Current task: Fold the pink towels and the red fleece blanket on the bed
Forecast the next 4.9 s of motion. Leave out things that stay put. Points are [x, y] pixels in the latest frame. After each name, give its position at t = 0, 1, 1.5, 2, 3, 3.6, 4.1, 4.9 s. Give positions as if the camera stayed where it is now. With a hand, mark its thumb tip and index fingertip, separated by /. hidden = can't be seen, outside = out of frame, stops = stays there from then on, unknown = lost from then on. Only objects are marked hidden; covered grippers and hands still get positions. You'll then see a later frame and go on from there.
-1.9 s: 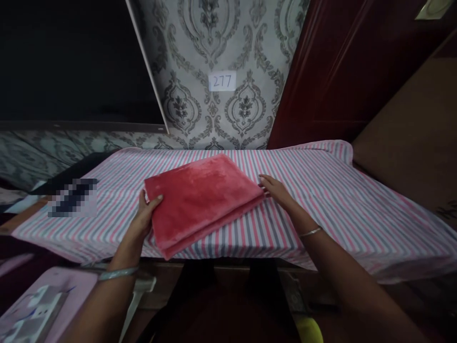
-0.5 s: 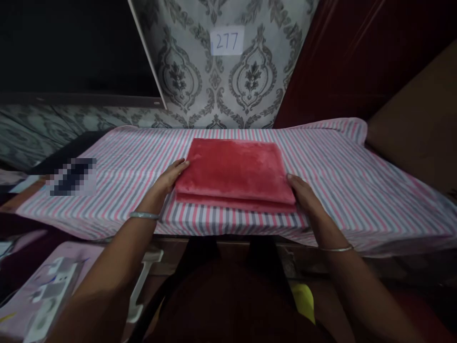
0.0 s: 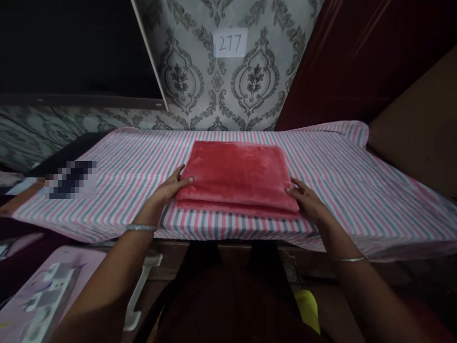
left hand: [195, 175]/[187, 164] [257, 216]/[264, 194] [257, 216]/[263, 195] [239, 216]/[240, 194] [233, 214]/[235, 191] [220, 214]/[218, 194] [215, 211]/[217, 192] [234, 158]/[243, 149]
right hand: [285, 186]/[285, 177] [253, 153]/[250, 144] [253, 154]/[251, 145] [211, 175]/[201, 164] [213, 153]/[211, 144] [193, 152]/[192, 149] [194, 148]/[195, 143] [222, 187]/[215, 170]

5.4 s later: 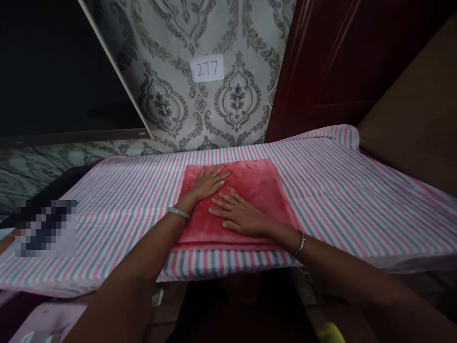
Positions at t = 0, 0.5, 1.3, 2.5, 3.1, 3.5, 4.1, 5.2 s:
left hand: [223, 182]/[229, 173] [223, 181]/[228, 172] [255, 181]/[261, 172] [248, 228]/[255, 209] [251, 278]/[257, 247] [214, 208]/[205, 188] [209, 253]/[204, 228] [207, 174]/[202, 168]
right hand: [219, 229]/[207, 212] [229, 280]/[218, 243] [253, 223]/[247, 204] [233, 179]/[225, 172] [234, 182]/[226, 175] [202, 176]/[194, 172] [199, 185]/[193, 179] [249, 169]/[250, 168]

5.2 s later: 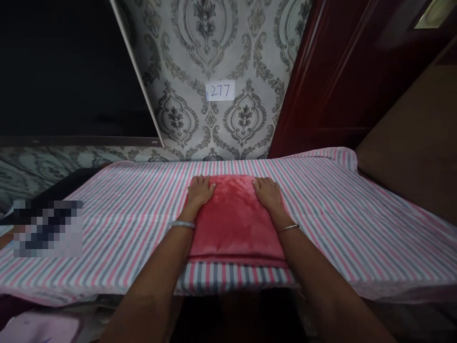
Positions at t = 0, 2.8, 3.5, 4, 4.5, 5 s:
red fleece blanket: [235, 217] [250, 165] [209, 220] [213, 212] [234, 220] [239, 215]
left hand: [214, 184]/[208, 177] [257, 113]/[265, 104] [154, 199]/[161, 194] [146, 193]/[142, 187] [171, 223]/[178, 218] [190, 212]/[181, 194]
right hand: [255, 182]/[255, 181] [267, 231]/[257, 234] [272, 217]/[260, 223] [262, 194]/[262, 183] [279, 209]/[271, 211] [284, 203]/[280, 187]

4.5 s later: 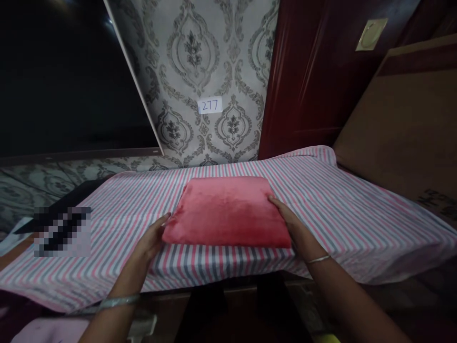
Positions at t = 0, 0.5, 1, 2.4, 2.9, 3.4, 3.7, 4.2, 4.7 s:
left hand: [173, 219]/[179, 215] [189, 207]/[181, 194] [222, 224]/[230, 215] [228, 235]/[232, 218] [211, 242]/[212, 220] [211, 239]/[211, 220] [209, 238]/[211, 220] [252, 200]/[259, 195] [257, 187]/[261, 178]
right hand: [266, 200]/[259, 203] [267, 193]/[265, 182] [254, 194]/[250, 181] [213, 194]/[206, 186] [188, 197]/[184, 191] [188, 192]/[185, 190] [191, 192]/[187, 183] [239, 228]/[231, 218] [239, 227]/[229, 213]

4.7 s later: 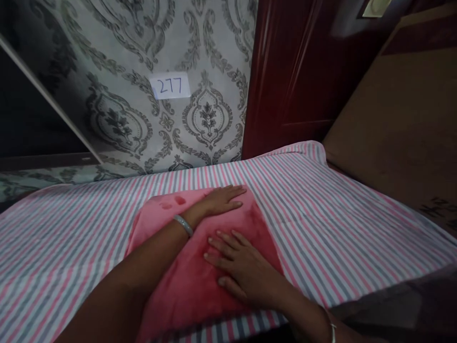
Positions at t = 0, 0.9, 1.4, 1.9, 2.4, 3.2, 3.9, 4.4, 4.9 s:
left hand: [242, 206]/[247, 190] [222, 209]/[225, 194] [209, 223]/[217, 208] [189, 200]/[194, 194] [181, 218]/[189, 203] [166, 203]/[171, 196] [241, 215]/[247, 200] [234, 199]/[236, 187] [248, 205]/[249, 187]
right hand: [218, 284]/[203, 257] [217, 282]/[202, 259] [178, 309]/[158, 288] [178, 308]/[157, 287] [158, 320]/[137, 294] [134, 333]/[118, 309] [210, 301]/[195, 269] [211, 293]/[195, 264] [210, 301]/[193, 267]

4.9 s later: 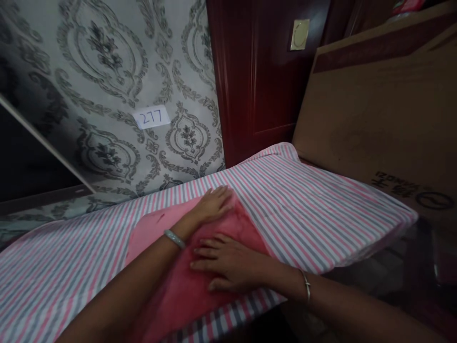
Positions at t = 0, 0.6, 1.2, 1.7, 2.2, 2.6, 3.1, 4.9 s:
left hand: [233, 207]/[233, 191] [231, 201]/[235, 192] [226, 203]/[225, 190] [194, 225]/[196, 209] [155, 257]/[149, 238] [139, 270]/[129, 258] [148, 273]/[137, 251] [141, 229]/[138, 223]
right hand: [205, 294]/[188, 268] [212, 280]/[193, 272] [208, 273]/[192, 266] [209, 300]/[188, 274] [253, 222]/[250, 205] [245, 224]/[243, 218] [244, 232]/[241, 220] [231, 200]/[231, 193]

